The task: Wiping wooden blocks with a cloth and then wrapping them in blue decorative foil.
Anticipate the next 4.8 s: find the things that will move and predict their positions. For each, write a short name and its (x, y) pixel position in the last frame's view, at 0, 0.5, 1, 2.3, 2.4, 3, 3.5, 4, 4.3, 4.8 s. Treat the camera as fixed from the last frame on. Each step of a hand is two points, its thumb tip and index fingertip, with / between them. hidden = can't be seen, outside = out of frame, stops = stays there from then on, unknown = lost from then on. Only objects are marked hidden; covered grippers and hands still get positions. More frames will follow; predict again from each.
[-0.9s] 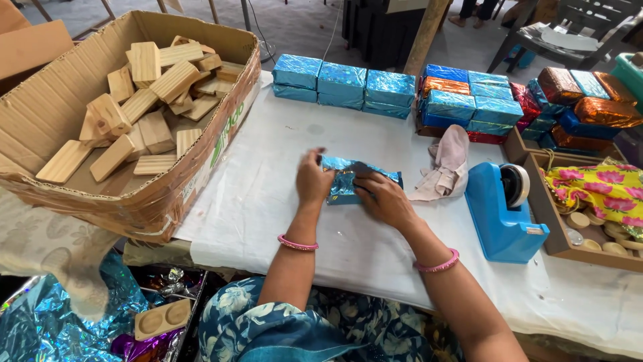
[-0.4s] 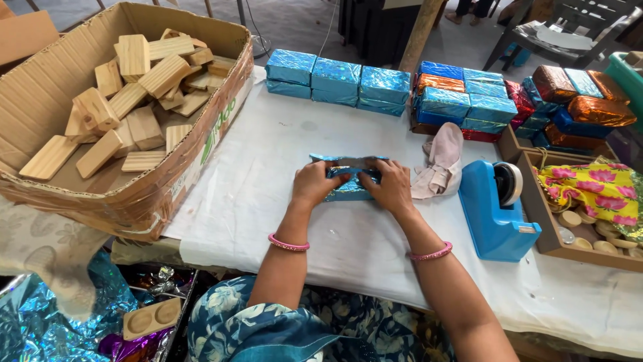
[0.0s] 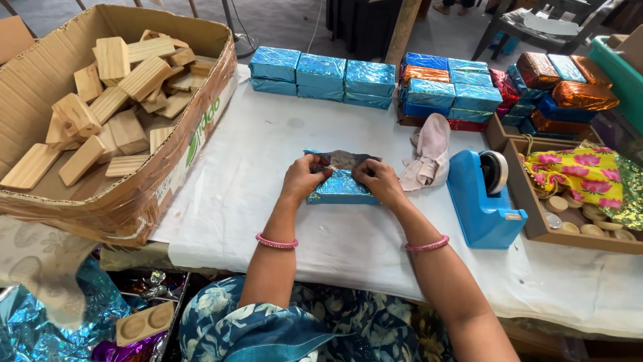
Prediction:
left hand: (333, 172)/(326, 166) (329, 170)/(323, 163) (329, 170)/(323, 166) (339, 186)/(336, 181) (341, 184)/(339, 181) (332, 185)/(329, 180) (322, 179)/(325, 172) (340, 196)/(339, 180) (339, 197)/(338, 184) (339, 190)/(335, 184)
right hand: (354, 173)/(359, 173) (356, 168)/(359, 167) (354, 171)/(355, 165) (352, 178)/(357, 162) (352, 170)/(363, 148) (346, 182)/(355, 176) (353, 205)/(350, 180) (356, 194)/(358, 182) (365, 191)/(369, 179) (561, 194)/(563, 190)

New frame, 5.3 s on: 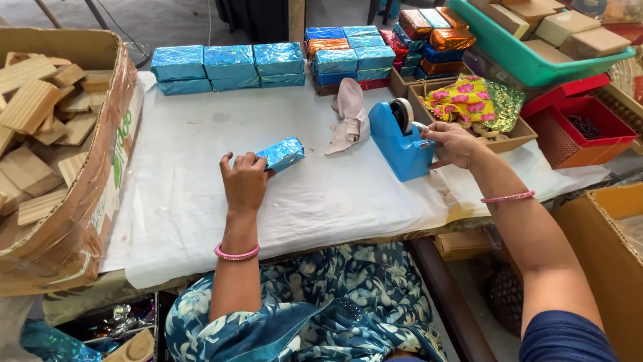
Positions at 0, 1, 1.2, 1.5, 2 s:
block in blue foil wrapper: (276, 157) (271, 155) (264, 153) stops
left hand: (269, 170)/(263, 162) (265, 164)/(258, 162) (263, 164)/(256, 160) (261, 161)/(255, 152) (262, 162)/(261, 148)
right hand: (424, 132)/(421, 137) (287, 158)/(278, 148) (264, 142)/(263, 123) (264, 148)/(268, 127) (269, 154)/(272, 126)

